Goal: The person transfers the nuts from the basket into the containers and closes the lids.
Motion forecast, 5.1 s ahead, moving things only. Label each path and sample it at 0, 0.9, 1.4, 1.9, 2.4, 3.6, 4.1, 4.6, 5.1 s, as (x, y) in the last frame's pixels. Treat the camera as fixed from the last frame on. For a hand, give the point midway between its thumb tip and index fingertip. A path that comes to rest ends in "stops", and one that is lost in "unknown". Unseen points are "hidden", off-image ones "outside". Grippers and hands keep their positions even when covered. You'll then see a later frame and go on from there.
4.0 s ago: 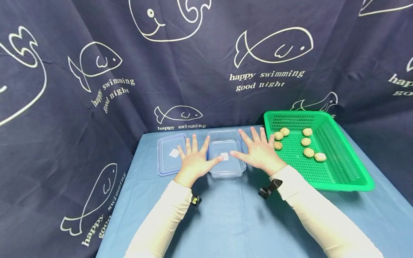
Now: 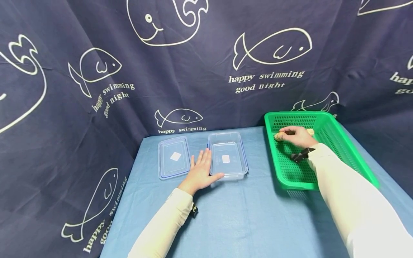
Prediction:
darker brown walnut: (281, 135) (263, 122) (247, 125) (235, 129) (222, 135) (215, 143) (221, 148) stops
right hand: (285, 133) (266, 119) (250, 123) (236, 128) (223, 133) (218, 142) (224, 131) (251, 117) (279, 116)

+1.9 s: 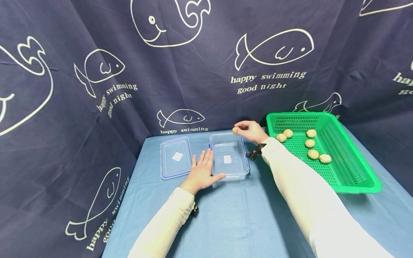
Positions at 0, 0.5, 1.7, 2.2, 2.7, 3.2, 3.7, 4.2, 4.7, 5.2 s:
darker brown walnut: (236, 130) (224, 136) (216, 143) (223, 151) stops
right hand: (238, 128) (225, 134) (220, 142) (226, 131) (252, 117) (281, 117) (287, 127) (285, 133) (282, 137) (285, 130)

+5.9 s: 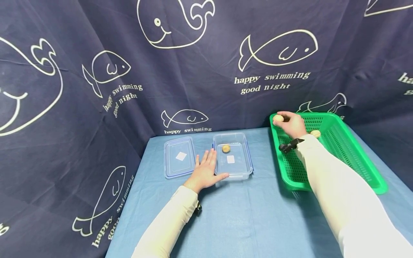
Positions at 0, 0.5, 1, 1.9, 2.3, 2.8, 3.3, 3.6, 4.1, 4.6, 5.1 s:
pale walnut: (278, 119) (260, 119) (240, 125) (222, 138) (220, 140) (225, 151) stops
right hand: (280, 117) (263, 117) (243, 124) (225, 137) (223, 139) (226, 134) (254, 119) (271, 116) (288, 119) (296, 124) (298, 130)

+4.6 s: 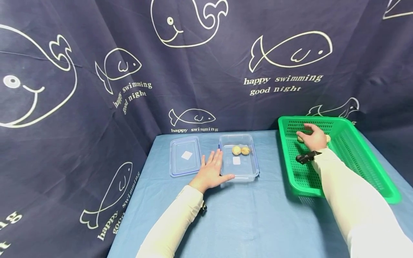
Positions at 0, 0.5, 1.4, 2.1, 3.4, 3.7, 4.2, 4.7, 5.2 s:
pale walnut: (301, 139) (302, 138) (302, 131) (287, 120) (249, 129) (248, 133) (239, 157) stops
right hand: (306, 128) (308, 133) (307, 129) (292, 118) (254, 128) (252, 132) (258, 128) (285, 120) (310, 119)

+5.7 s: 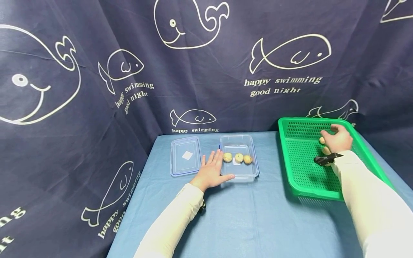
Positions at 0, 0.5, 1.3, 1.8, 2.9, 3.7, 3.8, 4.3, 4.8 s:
pale walnut: (323, 140) (323, 140) (319, 140) (316, 133) (290, 125) (265, 129) (262, 130) (250, 135) (235, 152)
right hand: (333, 126) (333, 134) (325, 139) (323, 132) (296, 123) (270, 127) (267, 128) (256, 133) (255, 134)

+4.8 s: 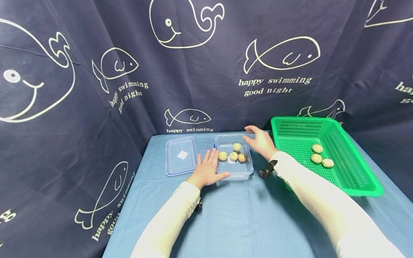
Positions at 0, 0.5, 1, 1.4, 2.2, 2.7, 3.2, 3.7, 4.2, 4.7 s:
pale walnut: (317, 148) (317, 148) (317, 148) (317, 148) (316, 149) (316, 148) (312, 141) (302, 135) (291, 131) (277, 130)
right hand: (249, 133) (277, 123) (305, 123) (317, 129) (323, 144) (322, 146) (316, 139) (306, 133) (294, 130) (281, 128)

